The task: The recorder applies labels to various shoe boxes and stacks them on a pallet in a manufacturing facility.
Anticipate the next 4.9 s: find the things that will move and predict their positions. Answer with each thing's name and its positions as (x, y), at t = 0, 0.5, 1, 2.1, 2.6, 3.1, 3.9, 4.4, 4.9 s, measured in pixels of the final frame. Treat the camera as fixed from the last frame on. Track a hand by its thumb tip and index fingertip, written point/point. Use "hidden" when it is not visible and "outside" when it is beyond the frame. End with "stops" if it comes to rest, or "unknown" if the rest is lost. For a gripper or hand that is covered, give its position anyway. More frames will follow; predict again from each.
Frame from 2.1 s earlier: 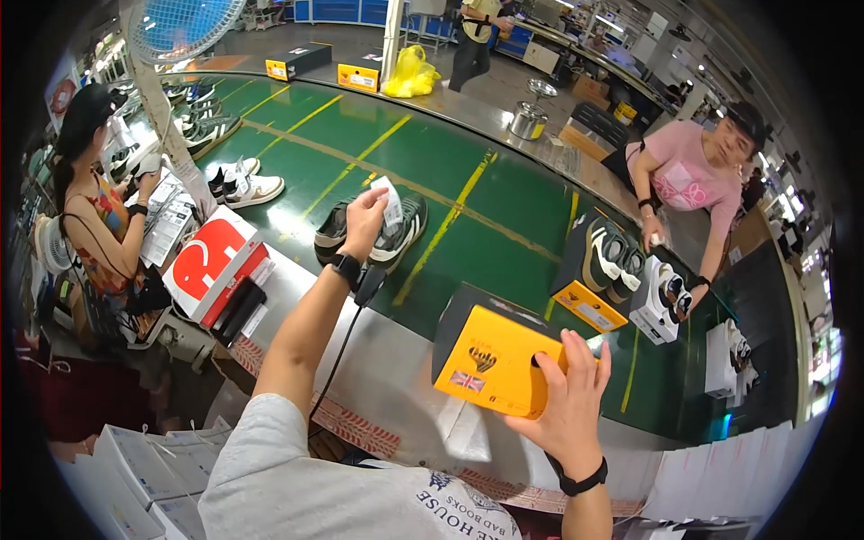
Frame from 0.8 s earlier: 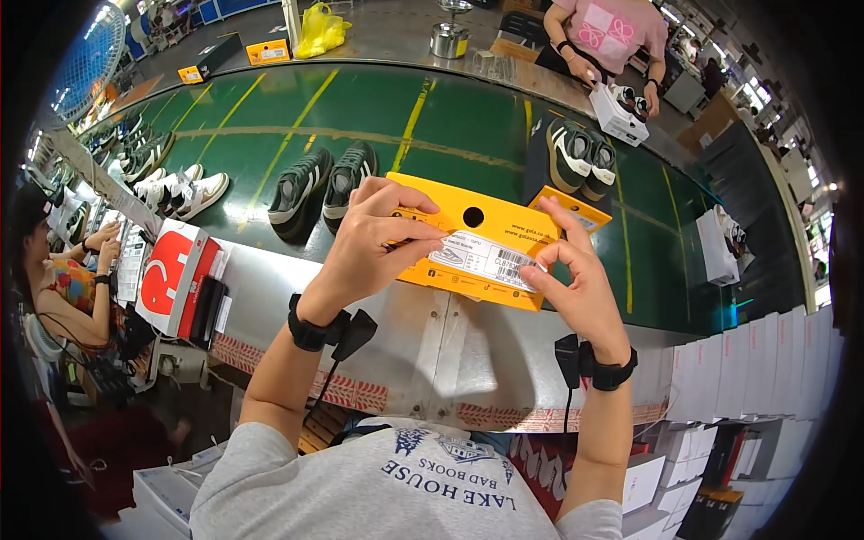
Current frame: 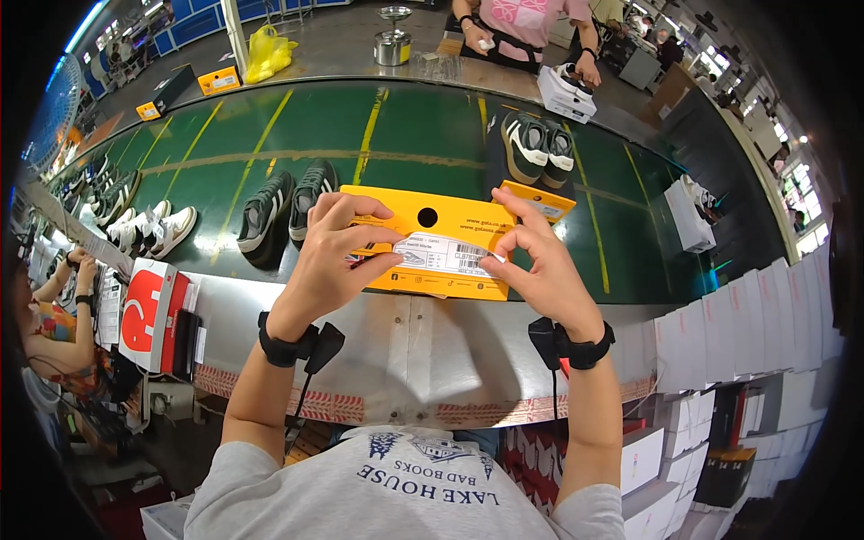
black and yellow shoe box: (424, 243) (435, 248) (441, 254) (435, 184) (464, 202) stops
white barcode label: (443, 255) (454, 260) (424, 264) (502, 244) stops
pair of dark green sneakers: (289, 209) (289, 209) (289, 209) (318, 209) (411, 138) (447, 160) (486, 168) stops
black and yellow shoe box: (532, 173) (532, 173) (532, 173) (532, 173) (549, 184) (556, 188) (567, 217) stops
left hand: (389, 260)/(392, 242) (401, 258)/(387, 206) (383, 224)/(396, 202) (327, 260)/(325, 230) (415, 194)/(401, 171) (453, 205)/(440, 164) (417, 332)/(419, 314) (416, 352)/(422, 328) (398, 342)/(397, 331)
right hand: (485, 264)/(503, 261) (502, 258)/(508, 234) (420, 307)/(442, 247) (442, 246)/(437, 221) (541, 230)/(551, 220) (558, 213)/(561, 212) outside (528, 402)/(428, 279) (753, 276)/(769, 263)

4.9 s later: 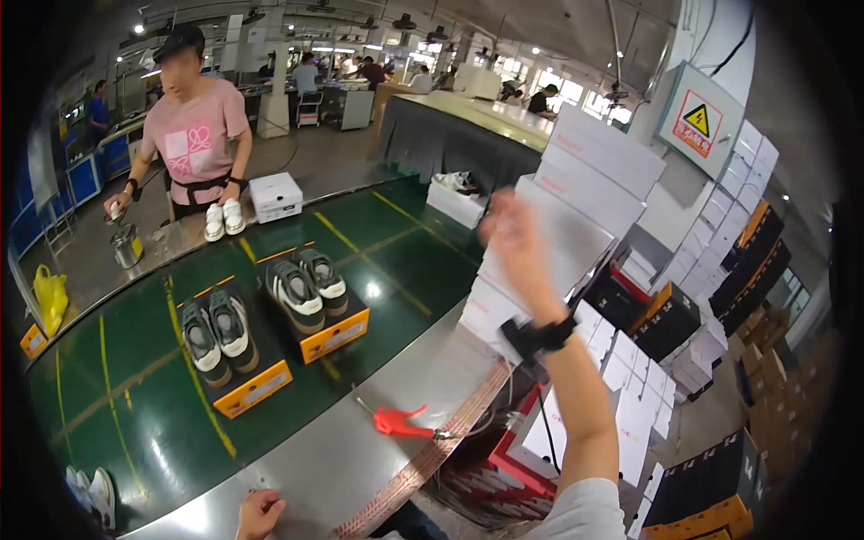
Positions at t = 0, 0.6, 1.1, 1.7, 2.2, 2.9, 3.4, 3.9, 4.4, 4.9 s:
white GEOX shoe box: (607, 151) (593, 137) (590, 134) (256, 332) (184, 468) (210, 469) (189, 454) (185, 444) (187, 436) (192, 433)
barcode label with black patch: hidden hidden hidden hidden hidden (115, 477) (136, 443) (189, 443) (208, 445) (212, 442)
left hand: (280, 503)/(274, 494) (278, 503)/(274, 497) (289, 500)/(284, 497) (303, 474)/(290, 450) (260, 487)/(242, 467) (103, 479)/(103, 473) (126, 463)/(101, 444) (167, 455)/(136, 435) (172, 462)/(166, 457) (178, 460)/(171, 457)
right hand: (492, 226)/(501, 200) (634, 177)/(658, 141) (642, 187)/(629, 135) (424, 348)/(406, 270) (269, 465)/(197, 433) (283, 469)/(221, 447) (248, 460)/(193, 432) (209, 445)/(213, 431) (220, 440)/(227, 428) (223, 436)/(231, 427)

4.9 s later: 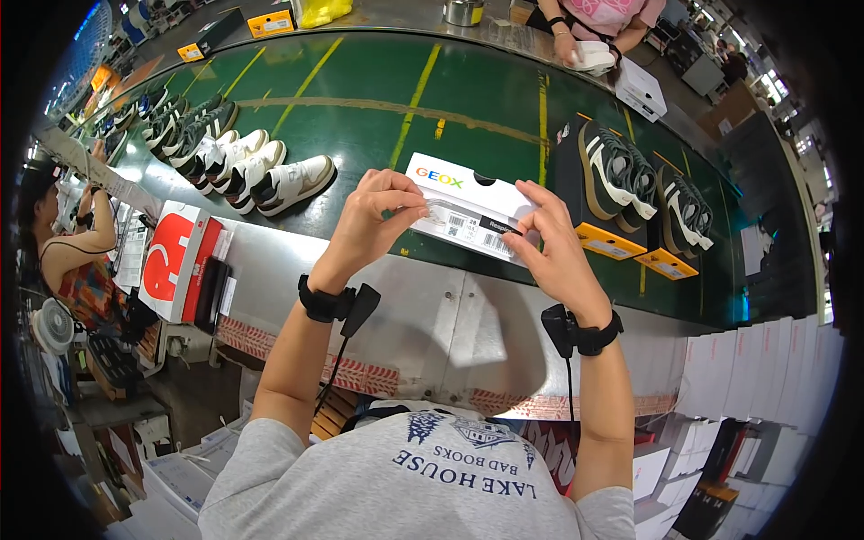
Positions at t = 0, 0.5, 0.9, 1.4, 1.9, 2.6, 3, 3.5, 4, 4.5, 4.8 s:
white GEOX shoe box: (467, 205) (469, 206) (479, 207) (466, 205) (494, 209) (510, 172) (510, 172) (536, 182) (557, 185) (588, 187) (588, 187)
barcode label with black patch: (470, 227) (476, 228) (476, 228) (457, 223) (500, 217) (500, 217) (500, 217) hidden hidden hidden hidden
pair of small white sneakers: (288, 184) (288, 184) (288, 184) (288, 184) (288, 184) (319, 183) (523, 128) (605, 176) stops
left hand: (421, 214)/(420, 206) (423, 212)/(425, 205) (429, 214)/(426, 193) (494, 277)/(518, 242) (339, 222)/(329, 184) (343, 205)/(328, 196) (493, 174)/(475, 153) (479, 189)/(480, 140) (485, 201)/(481, 167) (467, 215)/(467, 188) (411, 214)/(405, 197)
right hand: (509, 239)/(526, 240) (512, 240)/(530, 238) (523, 232)/(536, 220) (537, 211)/(532, 179) (529, 257)/(534, 194) (579, 283)/(591, 252) (729, 344)/(748, 328) unknown

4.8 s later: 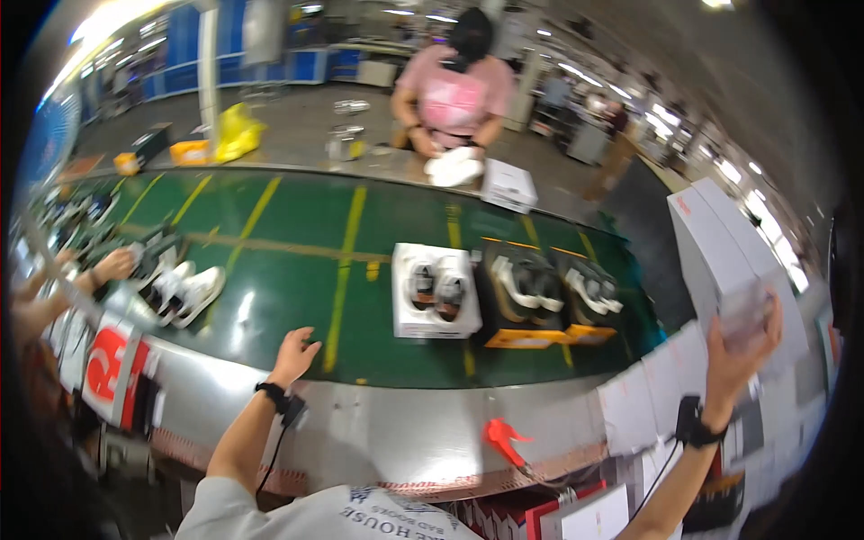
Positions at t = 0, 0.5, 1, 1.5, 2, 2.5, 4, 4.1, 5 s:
white GEOX shoe box: (726, 259) (407, 333) (392, 355) (365, 351) (360, 342) (362, 337) (373, 335) (373, 335) (380, 330)
barcode label with black patch: hidden hidden (213, 270) (356, 330) (373, 345) (377, 353) (384, 351) (385, 352) (395, 337)
left hand: (317, 345)/(310, 329) (200, 313)/(209, 313) (199, 271)/(198, 266) (316, 326)/(290, 284) (315, 337)/(312, 334) (319, 353)/(317, 347) (330, 354)/(330, 344) (330, 353)/(330, 343) (330, 370)/(336, 338)
right hand: (724, 321)/(772, 299) (427, 382)/(433, 315) (411, 394)/(389, 345) (359, 379)/(363, 326) (381, 354)/(396, 354) (388, 358)/(404, 352) (403, 347)/(413, 338) (406, 343)/(413, 332) (385, 351)/(392, 306)

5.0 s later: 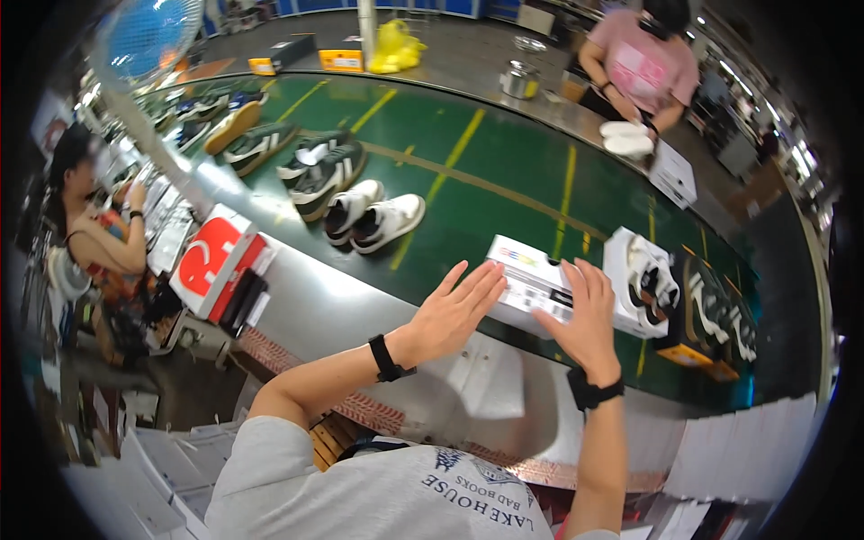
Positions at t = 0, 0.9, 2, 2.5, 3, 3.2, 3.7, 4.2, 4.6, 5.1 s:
white GEOX shoe box: (635, 288) (635, 288) (635, 288) (635, 288) (635, 288) (635, 288) (635, 288) (635, 288) (635, 288) (672, 322)
white GEOX shoe box: (531, 285) (559, 262) (591, 280) (640, 367) (640, 367) (640, 367) (640, 367) (645, 313) (611, 256) (584, 218)
barcode label with black patch: (531, 294) (585, 250) stops
pair of small white sneakers: (374, 217) (411, 228) (596, 196) stops
left hand: (474, 313)/(494, 282) (426, 242)/(417, 229) (537, 285)/(525, 262) (510, 298)/(508, 289) (511, 272)/(504, 271) (520, 300)/(515, 298) (544, 341)/(541, 336) (606, 355)/(615, 350) (595, 300)/(611, 290) (674, 371)/(691, 363)
right hand: (542, 311)/(567, 267) (538, 400)/(556, 378) (576, 488)/(590, 478) outside unknown

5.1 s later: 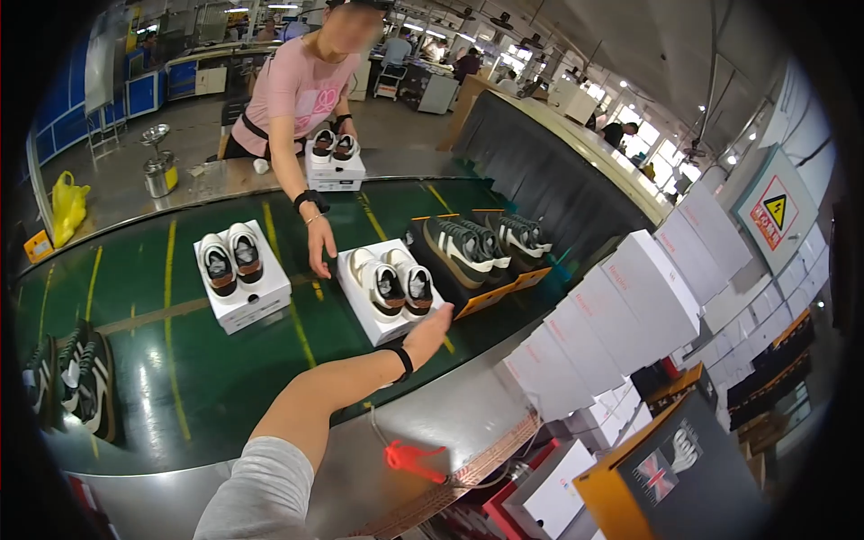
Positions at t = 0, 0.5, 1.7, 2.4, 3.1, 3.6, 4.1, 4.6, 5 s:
white GEOX shoe box: (389, 297) (267, 294) stops
black and yellow shoe box: (668, 479) (469, 501) (190, 532) (151, 495) (132, 481) (133, 469) (144, 465) (152, 463) (158, 458)
white barcode label: (72, 374) (72, 374) (72, 374) (84, 369) (103, 473) (132, 479) (156, 481) (169, 479) (172, 475)
left hand: (433, 332)/(447, 311) (340, 388)/(364, 394) (162, 433)/(194, 447) (86, 355)/(85, 346) (134, 444)/(94, 405) (134, 437)/(129, 436) (156, 450)/(153, 440) (167, 449)/(166, 441) (169, 446)/(166, 437)
right hand: (610, 488)/(614, 480) (613, 471)/(614, 463) outside/(332, 502) (258, 486)/(206, 456) (174, 479)/(184, 439) (200, 458)/(214, 450) (229, 458)/(252, 453) (239, 457)/(259, 451) (241, 452)/(262, 446)

